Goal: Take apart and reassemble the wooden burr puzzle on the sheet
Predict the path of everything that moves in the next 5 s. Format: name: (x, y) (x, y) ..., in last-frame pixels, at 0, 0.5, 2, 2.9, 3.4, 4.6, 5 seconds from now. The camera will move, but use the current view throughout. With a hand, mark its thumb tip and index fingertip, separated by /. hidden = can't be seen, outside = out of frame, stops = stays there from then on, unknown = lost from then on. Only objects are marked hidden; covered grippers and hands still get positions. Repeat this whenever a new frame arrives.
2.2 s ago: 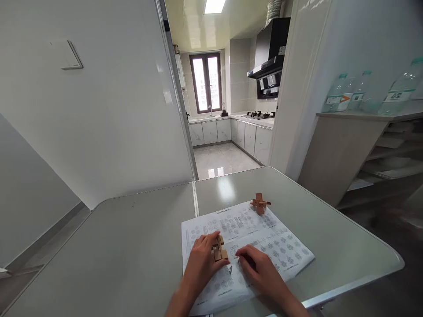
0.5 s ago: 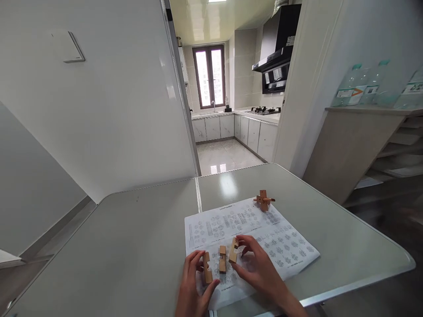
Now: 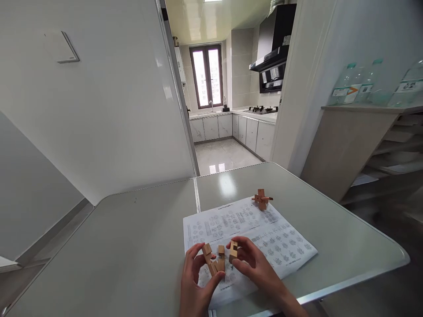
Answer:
light wooden notched block (puzzle base): (210, 261) (215, 266) (221, 274) (222, 278) (224, 278) (224, 276) (205, 264)
light wooden notched block (crosspiece): (233, 252) (231, 256) (219, 264) (220, 269) (219, 271) (222, 268) (205, 259)
left hand: (221, 270)/(204, 245) (228, 276)/(211, 253) (232, 283)/(217, 255) (233, 282)/(219, 254) (234, 287)/(220, 256) (232, 295)/(222, 258) (209, 273)/(202, 250)
right hand: (234, 257)/(232, 243) (233, 255)/(234, 262) (226, 270)/(231, 282) (225, 271)/(233, 287) (227, 264)/(237, 285) (231, 257)/(234, 284) (225, 271)/(222, 248)

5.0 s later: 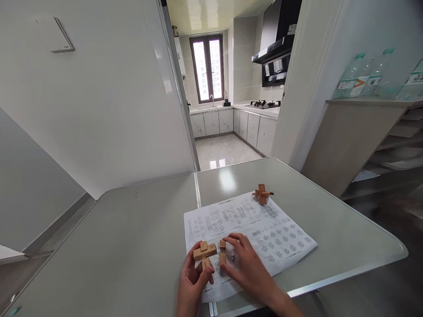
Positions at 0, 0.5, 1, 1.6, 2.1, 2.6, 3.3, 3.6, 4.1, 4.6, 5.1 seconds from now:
light wooden notched block (puzzle base): (206, 257) (208, 257) (219, 264) (223, 265) (224, 267) (226, 261) (271, 208) stops
light wooden notched block (crosspiece): (205, 252) (206, 251) (215, 260) (217, 260) (218, 265) (221, 258) hidden hidden hidden hidden hidden
light wooden notched block (key piece): (223, 253) (226, 257) (226, 263) (227, 263) (228, 264) (228, 259) hidden hidden hidden hidden hidden
left hand: (209, 265)/(202, 243) (215, 269)/(203, 243) (230, 278)/(214, 249) (235, 278)/(219, 249) (234, 286)/(219, 253) (232, 280)/(215, 246) (219, 261)/(219, 256) (209, 260)/(208, 258) (200, 264)/(198, 260) stops
right hand: (225, 264)/(222, 242) (224, 270)/(222, 251) (228, 262)/(220, 264) (230, 261)/(222, 252) (230, 264)/(230, 272) (235, 253)/(238, 270) (268, 208)/(271, 212) (267, 210)/(269, 214) (245, 247)/(247, 254) stops

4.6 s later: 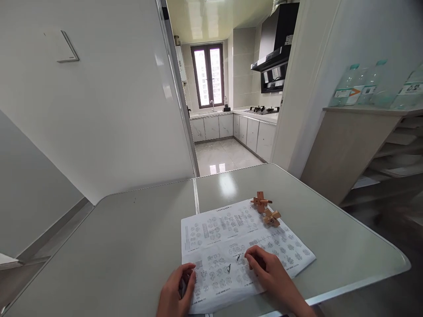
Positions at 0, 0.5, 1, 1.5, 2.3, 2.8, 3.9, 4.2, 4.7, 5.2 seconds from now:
reddish wooden slat with notched slot: (261, 202) (261, 202) (261, 202) (261, 202) (261, 202) (261, 202) (261, 202) (261, 202) (261, 202) (244, 204)
reddish wooden slat with oval slot: (260, 203) (260, 203) (260, 203) (260, 203) (260, 203) (260, 203) (260, 203) (260, 203) (260, 204) (243, 203)
reddish wooden slat with side notches: (267, 202) (267, 202) (267, 202) (267, 202) (267, 202) (267, 202) (267, 202) (267, 202) (265, 201) (240, 204)
right hand: (246, 255)/(247, 264) (246, 255)/(246, 264) (246, 254)/(246, 263) (246, 255)/(246, 263) (245, 255)/(246, 264) (245, 254)/(246, 263) (246, 254)/(247, 262) (264, 234)/(264, 240) (266, 202)/(268, 203) (250, 201)/(250, 205)

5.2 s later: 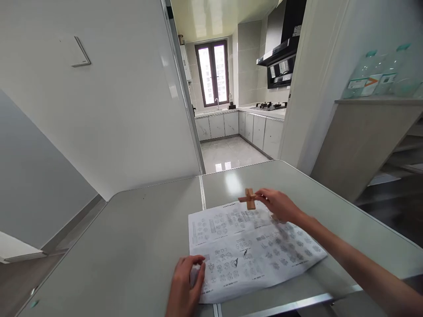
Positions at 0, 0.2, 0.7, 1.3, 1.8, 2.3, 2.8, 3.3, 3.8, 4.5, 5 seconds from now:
reddish wooden slat with notched slot: (251, 199) (231, 218) (221, 223) (219, 227) stops
reddish wooden slat with oval slot: (249, 198) (230, 216) (219, 219) (218, 224) stops
reddish wooden slat with side notches: (246, 199) (226, 219) (215, 222) (214, 227) stops
left hand: (205, 263)/(206, 260) (218, 248)/(210, 226) (225, 236)/(217, 211) (225, 237)/(218, 216) stops
right hand: (256, 195)/(256, 200) (238, 212)/(237, 216) (226, 218)/(224, 221) (225, 223)/(223, 223) (226, 223)/(222, 223) (227, 224)/(222, 224) (226, 224)/(223, 224) (227, 224)/(224, 223) (228, 224)/(225, 224) (227, 225)/(225, 226) (228, 225)/(226, 228)

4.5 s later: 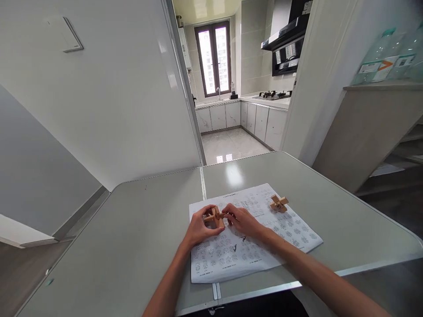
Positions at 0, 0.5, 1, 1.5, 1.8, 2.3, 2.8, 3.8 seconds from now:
reddish wooden slat with notched slot: (217, 217) (217, 218) (218, 214) (205, 204) (195, 203) (196, 208) stops
reddish wooden slat with side notches: (213, 217) (213, 218) (211, 220) (213, 220) (212, 219) (212, 220) (213, 214) (220, 212)
left hand: (223, 229)/(217, 207) (223, 229)/(218, 208) (223, 226)/(217, 206) (210, 210)/(203, 195) (203, 205)/(191, 198) (204, 210)/(192, 204) (201, 204)/(194, 196) (222, 225)/(213, 201)

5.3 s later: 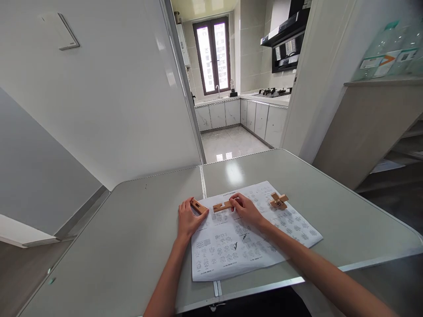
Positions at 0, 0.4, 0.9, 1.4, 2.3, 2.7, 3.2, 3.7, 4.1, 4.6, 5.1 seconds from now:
light wooden notched block (puzzle base): (279, 202) (279, 202) (279, 202) (279, 202) (279, 202) (279, 202) (270, 208) (228, 219) (229, 221) stops
reddish wooden slat with notched slot: (194, 209) (199, 211) (207, 211) (205, 211) (205, 211) (198, 208) stops
reddish wooden slat with oval slot: (199, 207) (201, 208) (213, 211) (208, 208) (208, 209) (202, 205) stops
reddish wooden slat with side notches: (223, 206) (221, 203) (211, 204) (212, 207) (210, 208) (205, 204) stops
left hand: (206, 209)/(195, 198) (209, 214)/(200, 197) (216, 219)/(217, 206) (212, 213)/(210, 203) (214, 213)/(211, 201) (221, 218)/(222, 206) (222, 219)/(223, 210) (230, 226)/(229, 209) (233, 232)/(230, 210) (236, 236)/(230, 213) (237, 236)/(230, 216)
right hand: (231, 199)/(231, 203) (227, 205)/(227, 203) (226, 217)/(218, 211) (227, 218)/(219, 213) (277, 211)/(276, 201) (276, 214)/(276, 198) (272, 213)/(273, 211) (237, 225)/(235, 225) (237, 229)/(233, 220) (240, 230)/(234, 225) (240, 229)/(235, 225)

